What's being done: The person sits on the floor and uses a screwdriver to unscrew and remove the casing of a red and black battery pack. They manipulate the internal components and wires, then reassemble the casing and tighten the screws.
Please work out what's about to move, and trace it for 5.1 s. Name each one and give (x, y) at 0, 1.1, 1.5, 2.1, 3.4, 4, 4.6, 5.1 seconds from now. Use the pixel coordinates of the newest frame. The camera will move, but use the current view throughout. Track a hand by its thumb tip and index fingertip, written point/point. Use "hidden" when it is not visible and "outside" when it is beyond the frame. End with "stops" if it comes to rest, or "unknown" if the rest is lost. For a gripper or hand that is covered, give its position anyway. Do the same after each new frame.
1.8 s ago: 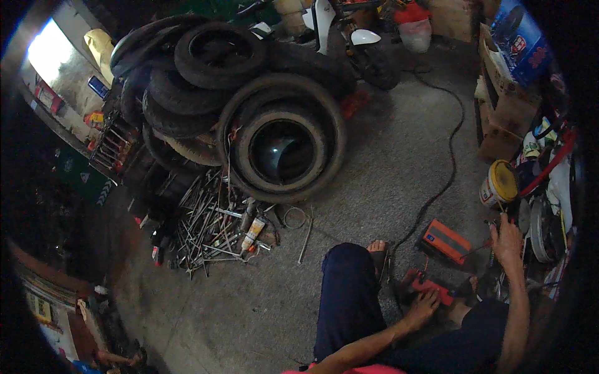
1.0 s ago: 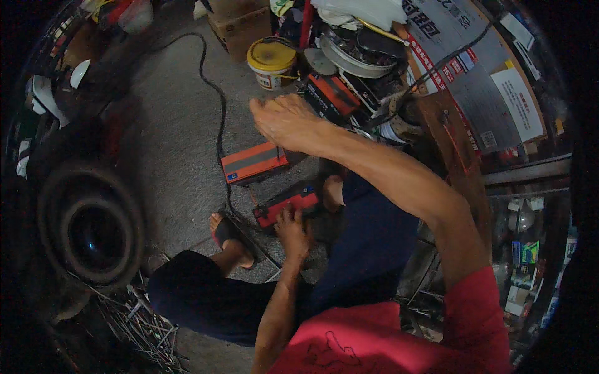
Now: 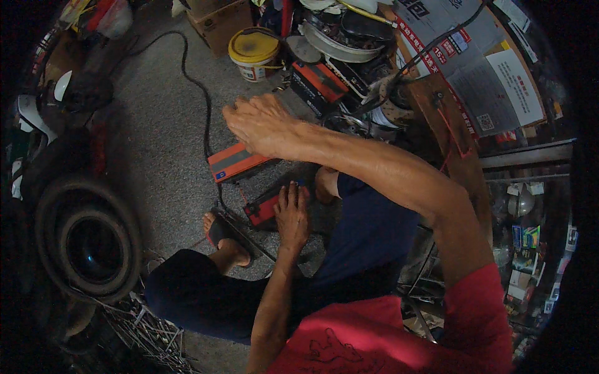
left hand: (303, 210)/(300, 186) (302, 210)/(297, 184) (302, 209)/(300, 187) (304, 206)/(302, 184) (304, 208)/(300, 182) (303, 205)/(300, 183) (299, 189)/(296, 179) (303, 189)/(300, 178)
right hand: (241, 135)/(232, 114) (293, 161)/(291, 145) (296, 176)/(287, 158) (300, 179)/(288, 161) (296, 169)/(288, 154) (296, 165)/(292, 147) (305, 169)/(292, 152) (298, 185)/(289, 172)

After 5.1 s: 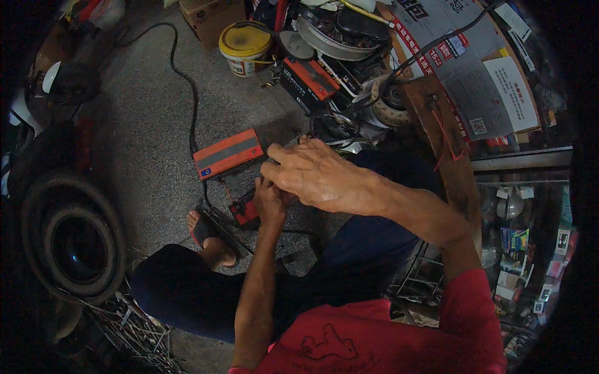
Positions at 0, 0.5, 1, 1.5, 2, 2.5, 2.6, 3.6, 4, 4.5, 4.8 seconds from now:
red and black battery: (258, 207) (259, 206) (256, 207) (267, 203) stops
left hand: (290, 188)/(287, 177) (291, 188)/(285, 175) (281, 191)/(271, 178) (239, 207)/(229, 208) (241, 206)/(229, 201) (241, 208)/(228, 202) (241, 207)/(229, 201) (270, 221)/(231, 202) (270, 221)/(231, 204) (257, 210)/(230, 204) (244, 211)/(231, 206)
right hand: (287, 186)/(277, 172) (287, 187)/(277, 172) (274, 175)/(271, 151) (275, 169)/(278, 142) (278, 167)/(282, 144) (275, 170)/(283, 146) (278, 167)/(284, 141) (282, 175)/(272, 138) (277, 177)/(274, 150) (276, 174)/(275, 145) (280, 173)/(279, 145)

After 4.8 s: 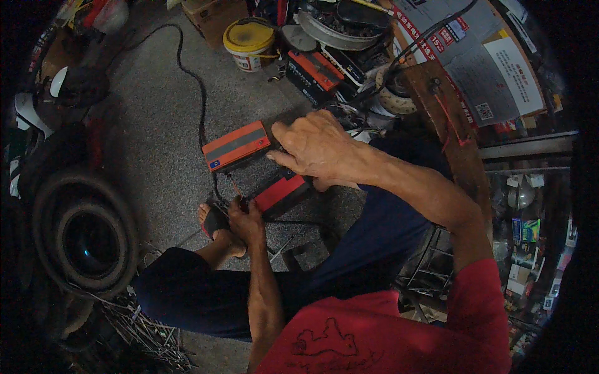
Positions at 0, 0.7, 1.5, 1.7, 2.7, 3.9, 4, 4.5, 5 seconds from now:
red and black battery: (279, 194) (272, 197) (273, 195) (272, 195) (264, 194) stops
left hand: (253, 201)/(240, 197) (303, 198)/(298, 179) (304, 203)/(298, 179) stops
right hand: (285, 159)/(283, 132) (282, 161)/(281, 136) (289, 157)/(284, 127) (283, 157)/(281, 129) (289, 155)/(293, 132) (282, 161)/(273, 134) (283, 159)/(274, 133) (278, 164)/(269, 143) (280, 174)/(268, 153)

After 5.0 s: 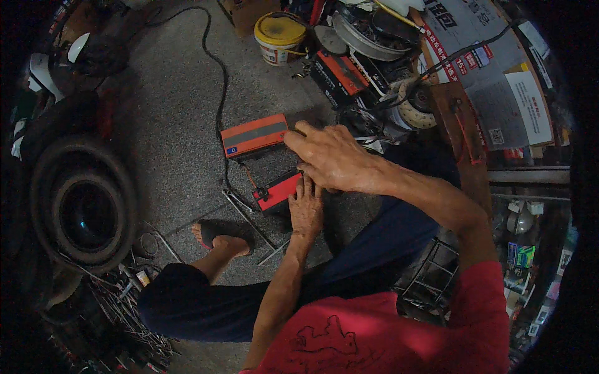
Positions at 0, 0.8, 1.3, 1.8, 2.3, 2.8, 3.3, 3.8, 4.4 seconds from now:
red and black battery: (284, 190) (269, 206) (266, 208) (266, 205) (265, 207) (264, 207) (261, 206) stops
short battery connector wire: (250, 177) (251, 180) (251, 179) (251, 179) (250, 179) (250, 179) (243, 173) (239, 179) (236, 184)
left hand: (315, 205)/(315, 179) (261, 196)/(259, 194) (263, 198)/(258, 194) (262, 197)/(259, 191) (261, 197)/(258, 193) (261, 196)/(255, 198) (260, 199)/(254, 202) (230, 221)/(221, 225) (243, 183)/(243, 178)
right hand: (304, 168)/(296, 145) (269, 194)/(267, 175) (265, 197)/(266, 182) (268, 193)/(269, 177) (265, 197)/(264, 180) (264, 197)/(262, 178) (247, 204)/(249, 188) (211, 191)/(226, 205) (230, 182)/(254, 170)

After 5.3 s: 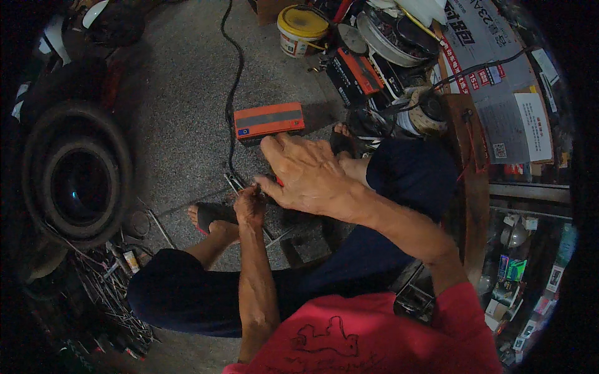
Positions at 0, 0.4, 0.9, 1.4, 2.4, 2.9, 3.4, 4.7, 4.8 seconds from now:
red-handled screwdriver: hidden (273, 168) (275, 167) (278, 165) (276, 160) (279, 155) (274, 158) (277, 167) (279, 166)
short battery connector wire: (255, 189) (258, 183) (259, 185) (264, 180) stops
left hand: (253, 184)/(252, 185) (264, 184)/(251, 181) (271, 185)/(261, 184) stops
right hand: (271, 174)/(276, 154) (265, 173)/(276, 150) (274, 167)/(283, 148) (279, 166)/(288, 149) (268, 173)/(274, 140) (274, 160)/(280, 138) (273, 167)/(275, 136) (284, 158)/(288, 140) (287, 157)/(292, 139)

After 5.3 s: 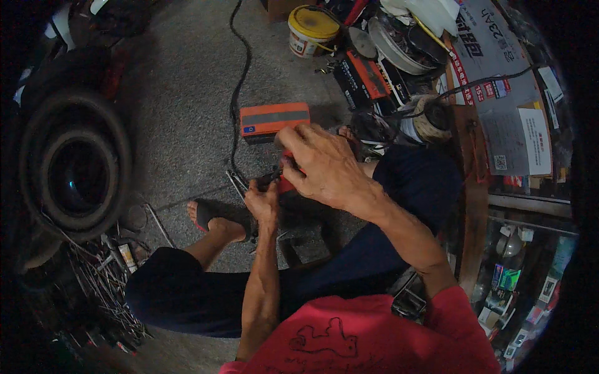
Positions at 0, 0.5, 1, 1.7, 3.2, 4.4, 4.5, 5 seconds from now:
red-handled screwdriver: (287, 159) (286, 156) (290, 153) (319, 133) hidden hidden hidden hidden
short battery connector wire: (267, 178) (266, 178) (265, 178) (245, 172) (263, 172) (111, 187) (105, 182) (118, 180)
left hand: (271, 182)/(265, 181) (273, 180)/(266, 181) (272, 177)/(268, 180) (254, 177)/(252, 173) (267, 179)/(262, 166) (109, 193)/(105, 172) (110, 197)/(105, 177) (116, 198)/(110, 178)
right hand: (282, 167)/(291, 140) (280, 164)/(295, 145) (291, 157)/(298, 140) (319, 140)/(331, 125) (267, 173)/(271, 168) (278, 174)/(282, 170) (275, 174)/(280, 170) (274, 176)/(278, 174)

